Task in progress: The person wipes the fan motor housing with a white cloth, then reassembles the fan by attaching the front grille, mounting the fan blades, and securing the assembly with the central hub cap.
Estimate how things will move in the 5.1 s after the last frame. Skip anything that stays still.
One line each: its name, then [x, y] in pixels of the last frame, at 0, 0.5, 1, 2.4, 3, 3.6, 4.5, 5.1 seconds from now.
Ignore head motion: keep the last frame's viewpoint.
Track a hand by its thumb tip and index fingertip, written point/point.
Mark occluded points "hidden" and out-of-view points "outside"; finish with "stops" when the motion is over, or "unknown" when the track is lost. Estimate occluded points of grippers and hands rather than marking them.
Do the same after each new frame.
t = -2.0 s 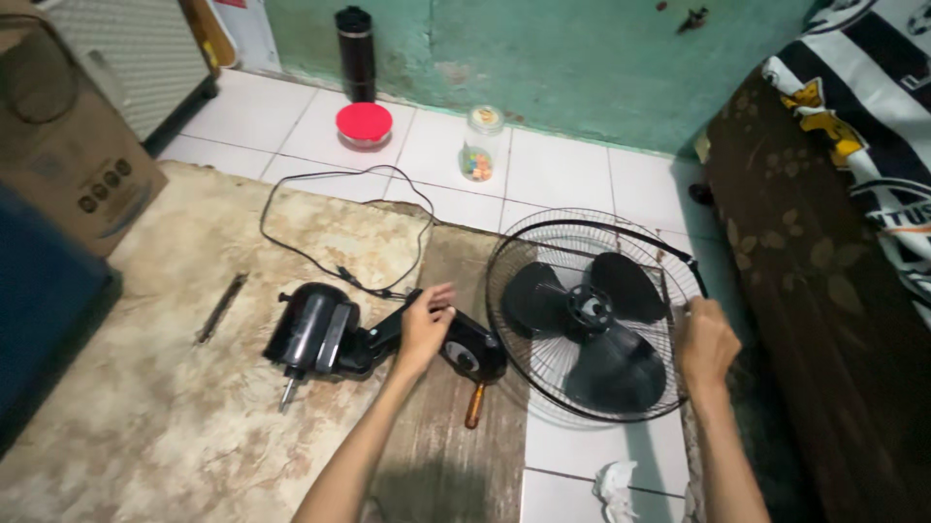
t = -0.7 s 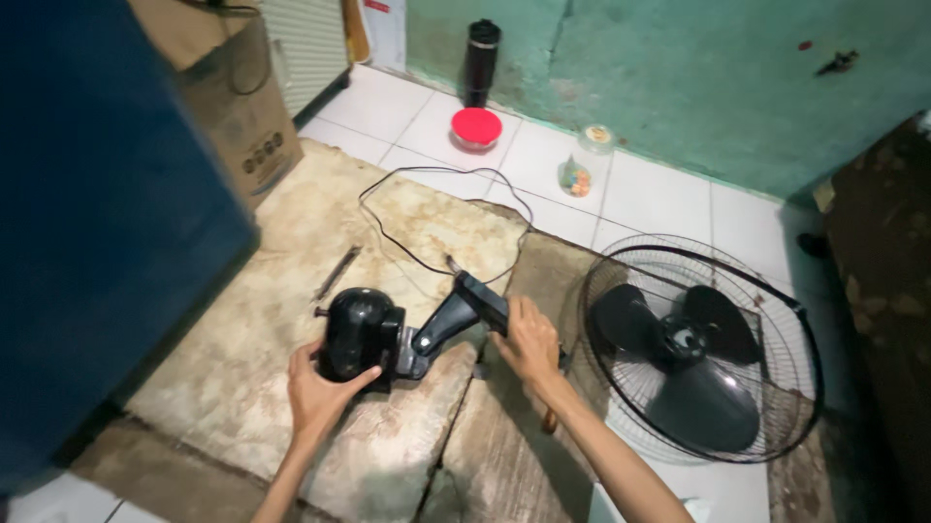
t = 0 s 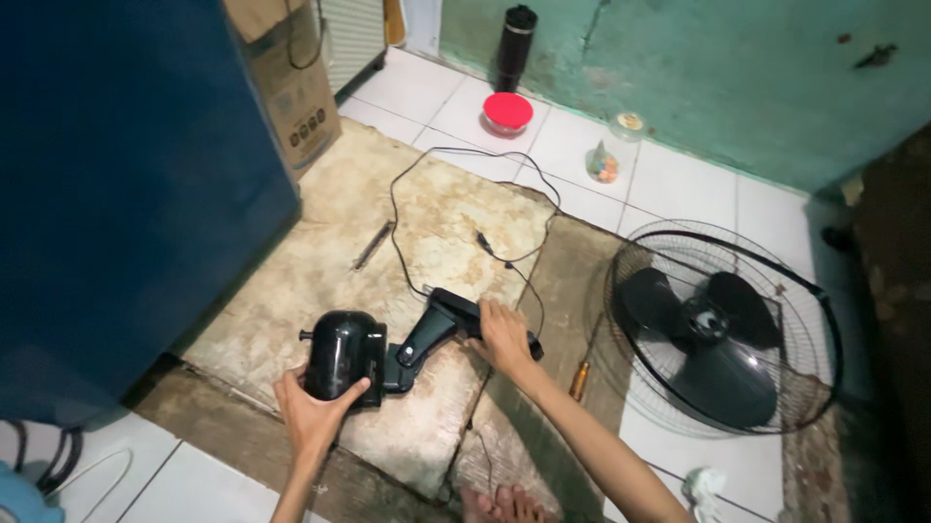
white cloth: [704, 490] [704, 490] [576, 368] [489, 310] [456, 370] [433, 375] [504, 352] [516, 371]
right hand: [468, 344]/[482, 303] [683, 489]/[689, 460] [592, 391]/[584, 358] [522, 329]/[484, 318] [476, 390]/[455, 368] [444, 406]/[417, 380] [520, 397]/[520, 385] [531, 407]/[524, 388]

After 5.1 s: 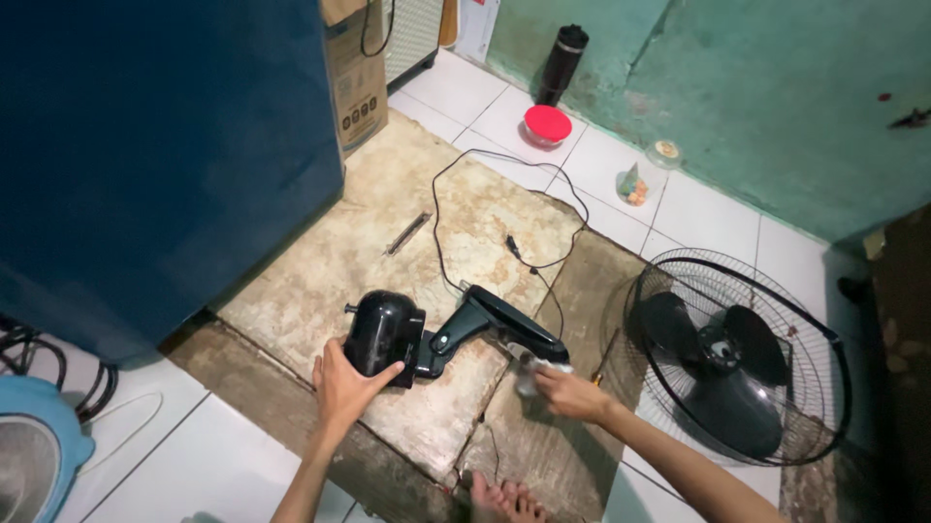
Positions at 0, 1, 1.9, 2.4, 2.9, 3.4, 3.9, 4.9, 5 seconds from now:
white cloth: [535, 372] [541, 382] [520, 359] [450, 320] [430, 376] [430, 365] [395, 339] [368, 346] [365, 347]
left hand: [399, 367]/[348, 341] [401, 373]/[344, 348] [403, 368]/[346, 349] [395, 368]/[340, 339] [396, 370]/[340, 340] [392, 361]/[341, 338] [393, 371]/[341, 334] [390, 377]/[299, 348] [387, 368]/[294, 346]
right hand: [550, 407]/[544, 388] [576, 389]/[560, 381] [531, 393]/[515, 377] [476, 344]/[462, 325] [455, 405]/[445, 384] [454, 400]/[432, 379] [425, 359]/[395, 338] [345, 342]/[345, 335] [326, 361]/[310, 347]

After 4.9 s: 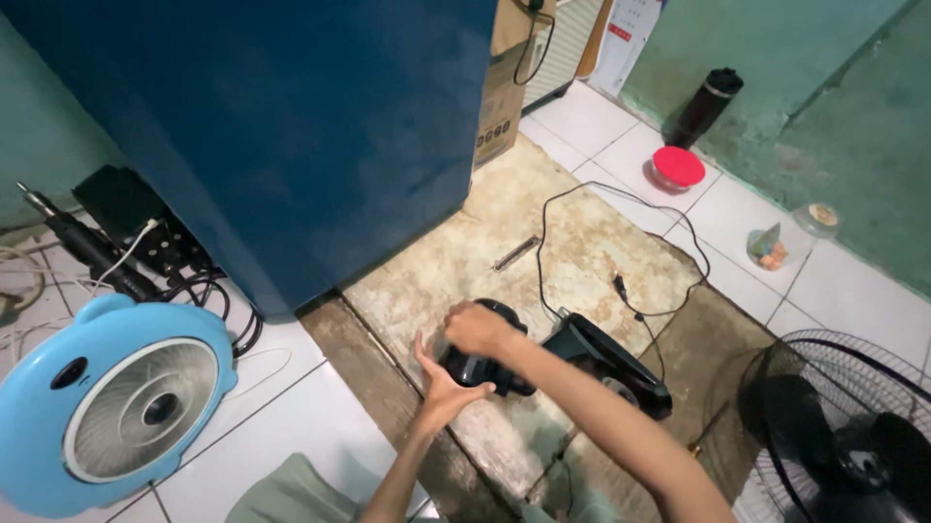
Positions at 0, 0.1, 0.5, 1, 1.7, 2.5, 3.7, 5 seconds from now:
white cloth: [478, 356] [474, 355] [457, 355] hidden hidden hidden hidden hidden
left hand: [490, 388]/[415, 336] [489, 379]/[411, 334] [484, 371]/[400, 338] [489, 384]/[399, 352] [494, 387]/[415, 340] [489, 393]/[442, 341] [496, 389]/[452, 333] [501, 396]/[462, 340]
right hand: [455, 342]/[456, 336] [435, 355]/[423, 338] [479, 380]/[452, 353] [416, 359]/[432, 345] [449, 361]/[433, 344] [504, 311]/[517, 337] [476, 298]/[476, 304] outside/[691, 499]

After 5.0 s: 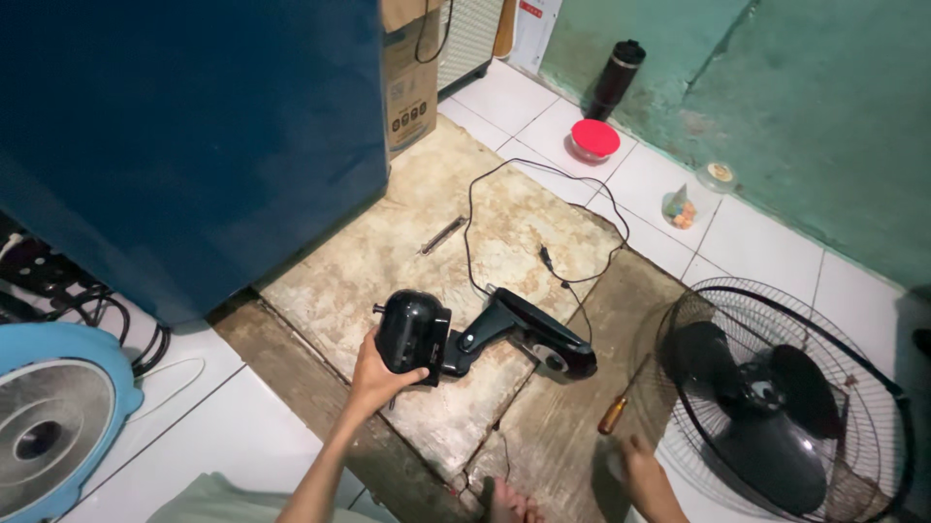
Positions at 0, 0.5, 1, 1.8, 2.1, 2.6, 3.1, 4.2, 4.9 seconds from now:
black fan motor with base: [449, 341] [449, 339] [461, 331] [479, 332] [477, 336] [464, 333] [496, 312] [512, 297] [520, 300]
left hand: [425, 373]/[381, 324] [417, 357]/[368, 321] [385, 318]/[383, 316] [458, 357]/[411, 284] [464, 368]/[429, 300] [453, 361]/[423, 290] [482, 340]/[459, 266] [503, 332]/[483, 243] [497, 319]/[480, 244]
right hand: [614, 463]/[614, 438] [495, 360]/[476, 323] [483, 355]/[482, 316] [492, 357]/[478, 316] [490, 350]/[474, 323] [473, 349]/[458, 318] [500, 330]/[489, 300] [510, 326]/[506, 285] [869, 427]/[889, 410]

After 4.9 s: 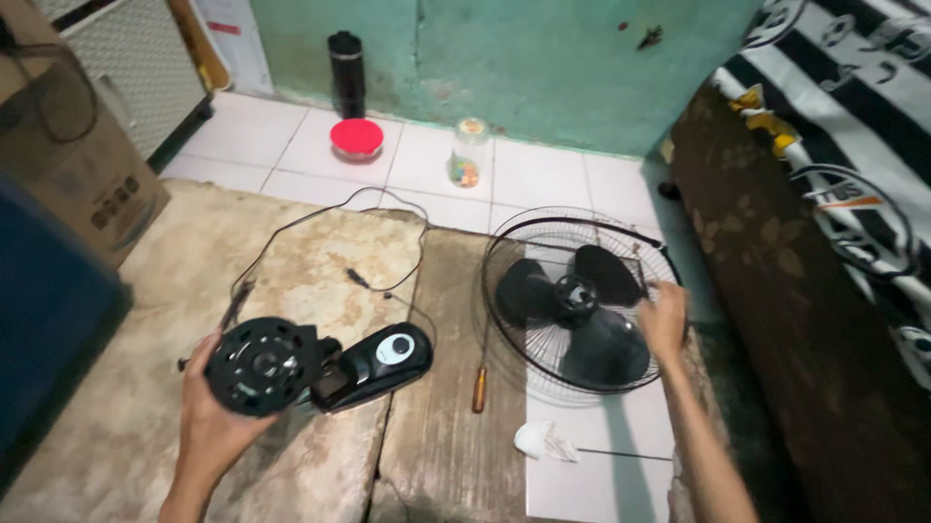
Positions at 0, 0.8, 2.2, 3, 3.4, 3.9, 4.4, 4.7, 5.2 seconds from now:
black fan motor with base: [297, 366] [306, 362] [299, 371] [299, 368] [295, 376] [273, 384] [273, 376] [276, 373] [282, 371]
black fan rim ring: [585, 304] [591, 298] [606, 515] [526, 435] stops
wire fan grille with black hub: [577, 295] [577, 295] [577, 295] [580, 297] [484, 232] [286, 342] [260, 357] [264, 360] [272, 357]
left hand: [282, 399]/[210, 335] [287, 401]/[217, 332] [283, 406]/[208, 340] [283, 405]/[208, 340] [280, 409]/[205, 345] [271, 403]/[196, 352] [271, 406]/[209, 345] [274, 413]/[195, 344] [281, 415]/[197, 341]
right hand: [645, 298]/[650, 278] [694, 311]/[706, 312] outside [669, 343]/[656, 358] [597, 314]/[590, 302] [447, 356]/[437, 338] [418, 353]/[410, 337] [418, 348]/[409, 335] [413, 338]/[402, 329]

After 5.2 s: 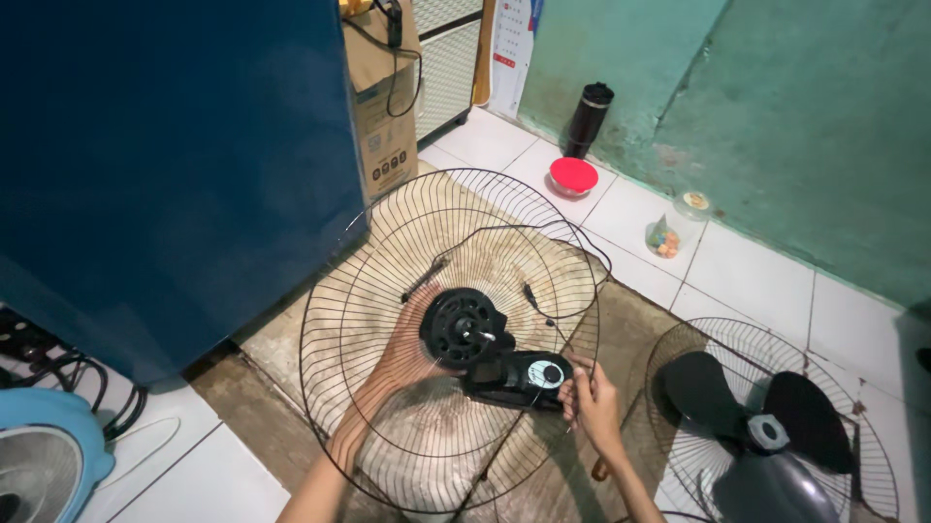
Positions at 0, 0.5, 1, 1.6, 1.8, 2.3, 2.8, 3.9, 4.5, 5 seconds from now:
white plastic lock nut: [768, 431] [768, 431] [768, 431] [768, 431] [768, 431] [768, 431] [768, 431] [750, 314] [546, 304] [486, 335]
left hand: [464, 375]/[436, 290] [464, 371]/[437, 293] [463, 372]/[436, 295] [466, 371]/[437, 296] [467, 371]/[438, 297] [470, 370]/[440, 296] [469, 364]/[449, 294] [476, 363]/[464, 301] [472, 365]/[455, 299] [470, 367]/[443, 299]
right hand: [579, 370]/[570, 358] [579, 359]/[571, 354] [579, 338]/[574, 338] [577, 343]/[573, 338] [578, 345]/[573, 338] [584, 346]/[577, 339] [707, 403]/[712, 395] [774, 334]/[739, 299] [549, 328]/[552, 276] [484, 359]/[490, 312]

